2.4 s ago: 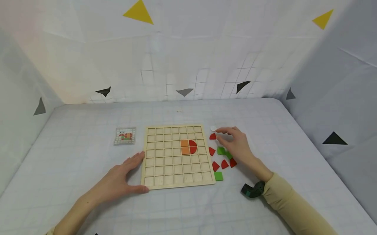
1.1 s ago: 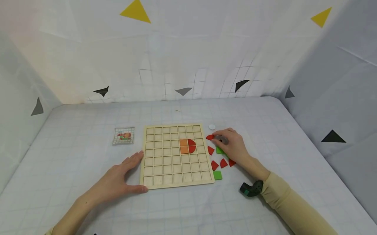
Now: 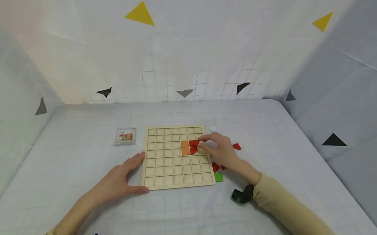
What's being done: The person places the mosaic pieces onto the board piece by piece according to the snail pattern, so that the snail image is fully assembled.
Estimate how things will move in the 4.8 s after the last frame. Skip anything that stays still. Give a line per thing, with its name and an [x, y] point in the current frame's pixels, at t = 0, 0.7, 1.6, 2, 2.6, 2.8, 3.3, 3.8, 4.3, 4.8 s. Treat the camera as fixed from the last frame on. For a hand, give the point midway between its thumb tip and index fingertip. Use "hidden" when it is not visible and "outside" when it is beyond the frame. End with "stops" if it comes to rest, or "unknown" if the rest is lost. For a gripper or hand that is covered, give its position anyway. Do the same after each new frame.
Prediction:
red quarter-circle mosaic piece: [196, 142] [177, 145] stops
red quarter-circle mosaic piece: [212, 152] [212, 152] [212, 152] [212, 152] [212, 152] [212, 152] [212, 152] [212, 150] [209, 147] [185, 152]
right hand: [203, 144] [183, 145] [182, 145] [182, 145] [210, 141] [216, 147] [215, 153] [216, 152] [213, 149] [189, 153]

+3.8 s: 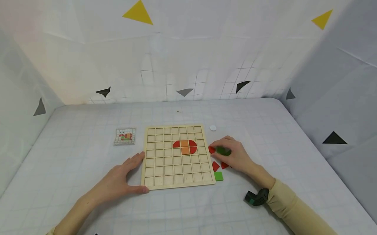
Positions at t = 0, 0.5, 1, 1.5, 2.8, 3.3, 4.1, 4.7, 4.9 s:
red quarter-circle mosaic piece: [211, 149] [209, 146] [185, 151] [177, 151] stops
right hand: [216, 152] [213, 149] [189, 152] [182, 153] [183, 152] [188, 147] [230, 153] [227, 163] [227, 163]

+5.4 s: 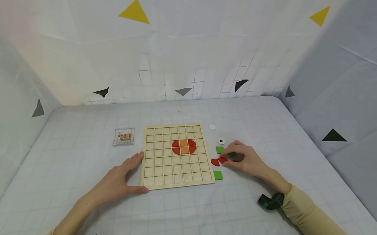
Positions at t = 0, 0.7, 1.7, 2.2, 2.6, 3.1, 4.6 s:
red quarter-circle mosaic piece: [222, 160] [215, 154] [194, 158] stops
right hand: [227, 162] [220, 155] [197, 160] [197, 159] [198, 160] [203, 155] [232, 152]

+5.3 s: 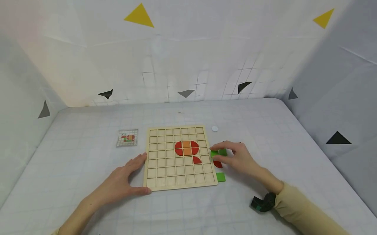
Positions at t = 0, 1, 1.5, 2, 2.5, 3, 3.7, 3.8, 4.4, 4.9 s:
green square mosaic piece: [214, 154] [187, 159] stops
green square mosaic piece: [223, 152] [223, 152] [223, 152] [223, 152] [223, 152] [223, 152] [223, 151] [223, 151] [197, 155] [186, 158]
right hand: [217, 155] [189, 160] [189, 161] [191, 159] [218, 151] [227, 153] [228, 152] [228, 152] [203, 155] [190, 159]

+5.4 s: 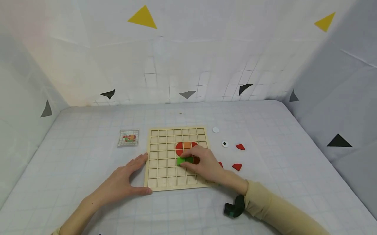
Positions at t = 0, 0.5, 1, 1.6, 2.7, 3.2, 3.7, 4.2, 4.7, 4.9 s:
red quarter-circle mosaic piece: [220, 164] [220, 164] [220, 164] hidden [219, 165] [218, 162] [212, 158] [184, 162] [171, 162] [171, 162]
right hand: [184, 162] [184, 163] [185, 162] [191, 157] [224, 164] [225, 163] [218, 160] [190, 163] [176, 163] [176, 163]

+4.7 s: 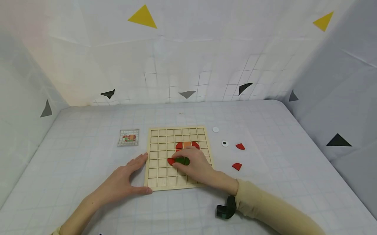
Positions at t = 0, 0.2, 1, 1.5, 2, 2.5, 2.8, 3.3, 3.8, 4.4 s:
green square mosaic piece: [222, 178] [222, 178] [222, 178] [222, 178] [222, 178] [221, 176] [221, 167] [222, 164] [221, 161] [186, 160]
right hand: [176, 162] [176, 162] [176, 163] [201, 156] [223, 165] [224, 171] [225, 168] [225, 166] [227, 161] [191, 161]

